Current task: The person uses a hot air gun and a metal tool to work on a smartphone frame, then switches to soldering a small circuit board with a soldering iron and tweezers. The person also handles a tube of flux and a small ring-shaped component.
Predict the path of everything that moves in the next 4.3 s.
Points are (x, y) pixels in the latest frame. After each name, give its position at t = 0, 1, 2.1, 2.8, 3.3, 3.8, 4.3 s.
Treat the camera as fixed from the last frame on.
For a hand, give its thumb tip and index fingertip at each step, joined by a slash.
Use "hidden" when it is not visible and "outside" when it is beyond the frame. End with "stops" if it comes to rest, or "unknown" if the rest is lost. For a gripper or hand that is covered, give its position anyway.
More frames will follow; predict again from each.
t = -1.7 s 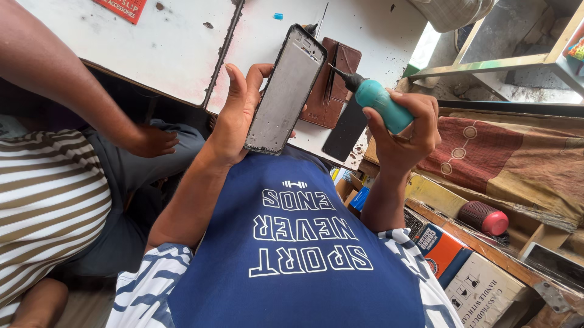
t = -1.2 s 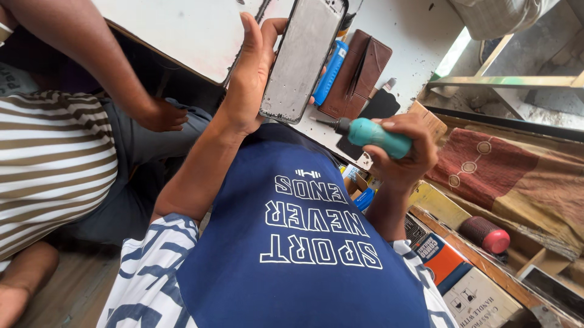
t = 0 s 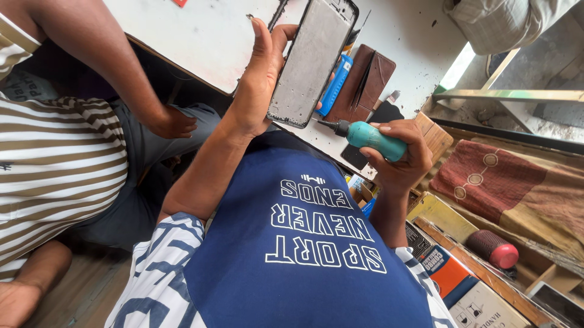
smartphone frame: (312, 60) (307, 54) (275, 96) (279, 109) stops
teal glue bottle: (372, 139) (374, 126) (418, 77) (375, 50) (365, 55) (365, 56) (362, 62)
left hand: (252, 31)/(317, 31) (247, 27)/(310, 30) (267, 100)/(242, 13) (279, 131)/(256, 18) (285, 128)/(262, 14) (282, 131)/(261, 18) (285, 131)/(263, 22)
right hand: (358, 148)/(385, 128) (360, 136)/(389, 116) (430, 85)/(424, 56) (356, 66)/(389, 37) (344, 69)/(376, 40) (342, 70)/(378, 40) (339, 75)/(374, 46)

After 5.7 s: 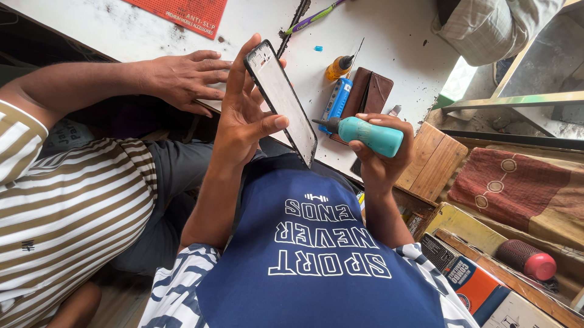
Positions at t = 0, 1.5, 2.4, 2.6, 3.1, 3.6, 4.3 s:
smartphone frame: (281, 102) (259, 123) (274, 106) (274, 102) (263, 86) (265, 83) (282, 97)
teal glue bottle: (367, 135) (409, 59) (398, 62) stops
black tweezers: (367, 96) (367, 96) (368, 94) (365, 106) (344, 129) (360, 152) (353, 155)
left hand: (291, 126)/(254, 47) (234, 98)/(256, 75) (249, 89)/(284, 77) (245, 86)/(278, 70) (233, 71)/(266, 50) (234, 85)/(255, 53) (256, 106)/(269, 66)
right hand: (350, 143)/(376, 122) (403, 60)/(423, 49) (367, 111)/(376, 95) (364, 123)/(362, 111) (326, 141)/(344, 122) (332, 149)/(351, 142) (329, 153)/(345, 145)

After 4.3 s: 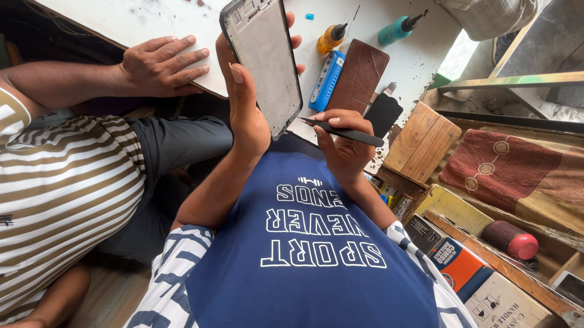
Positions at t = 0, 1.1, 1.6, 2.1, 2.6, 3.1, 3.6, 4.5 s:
smartphone frame: (263, 64) (280, 78) (294, 100) (296, 109) (304, 117) (300, 102) (289, 82) (288, 92)
black tweezers: (343, 132) (345, 100) (349, 75) (350, 79) (342, 79) (320, 118) (301, 146) (385, 113)
left hand: (232, 73)/(247, 26) (253, 57)/(274, 36) (273, 75)/(292, 58) (273, 77)/(304, 78) (286, 84)/(323, 97) (273, 71)/(305, 70) (252, 55)/(287, 44) (238, 48)/(316, 40)
right hand: (317, 130)/(335, 121) (317, 100)/(330, 91) (325, 69)/(337, 61) (325, 73)/(336, 65) (318, 75)/(327, 66) (296, 117)/(305, 106) (283, 150)/(288, 138) (366, 116)/(371, 103)

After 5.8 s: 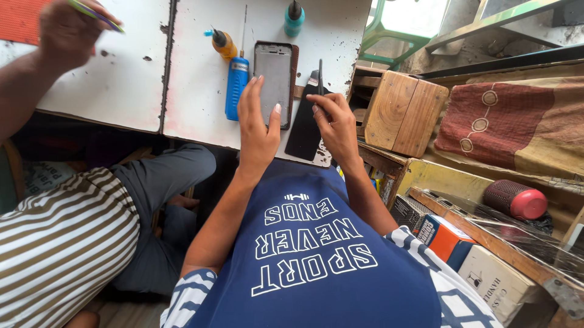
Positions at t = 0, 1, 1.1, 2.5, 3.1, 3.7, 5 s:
black tweezers: (320, 84) (274, 129) (268, 131) outside hidden hidden outside
left hand: (275, 107)/(260, 79) (274, 131)/(278, 128) (267, 132)/(270, 129) (310, 169)/(310, 173) (318, 175)/(319, 182) (324, 174)/(325, 183) (327, 267)/(322, 261)
right hand: (314, 107)/(309, 95) (290, 155)/(284, 142) (285, 162)/(281, 149) outside outside outside (322, 267)/(338, 247)

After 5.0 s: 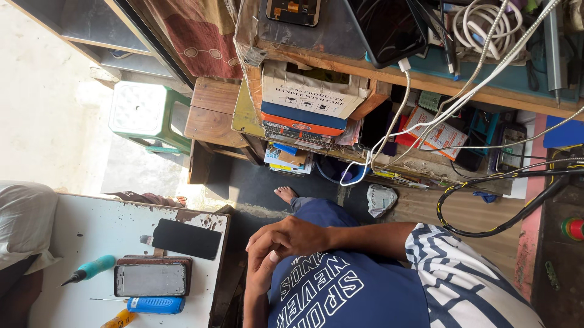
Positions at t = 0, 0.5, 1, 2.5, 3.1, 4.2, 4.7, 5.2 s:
left hand: (274, 256)/(285, 249) (283, 253)/(289, 235) (291, 226)/(290, 211) (371, 253)/(386, 238) (436, 261)/(435, 253) (521, 250)/(519, 242) (469, 205)/(464, 221) (474, 209)/(467, 224)
right hand: (269, 264)/(252, 247) (273, 244)/(256, 233) (279, 225)/(275, 222) (409, 270)/(424, 271) (518, 289)/(513, 287) outside unknown

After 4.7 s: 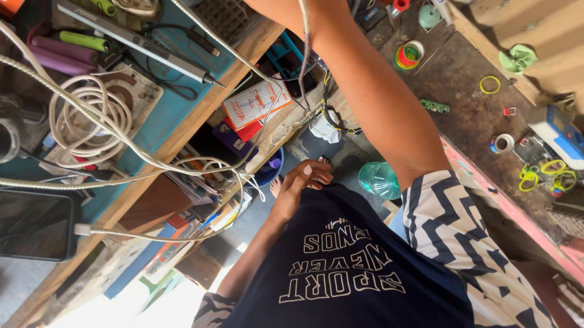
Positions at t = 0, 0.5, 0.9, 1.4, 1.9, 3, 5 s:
green-handled soldering iron: hidden outside (466, 131) (503, 166) (516, 150) hidden hidden
left hand: (307, 167)/(327, 168) (313, 167)/(330, 170) (319, 148)/(332, 159) (355, 135)/(357, 144) (296, 126)/(294, 105) (277, 108)/(267, 88) (271, 113)/(267, 95)

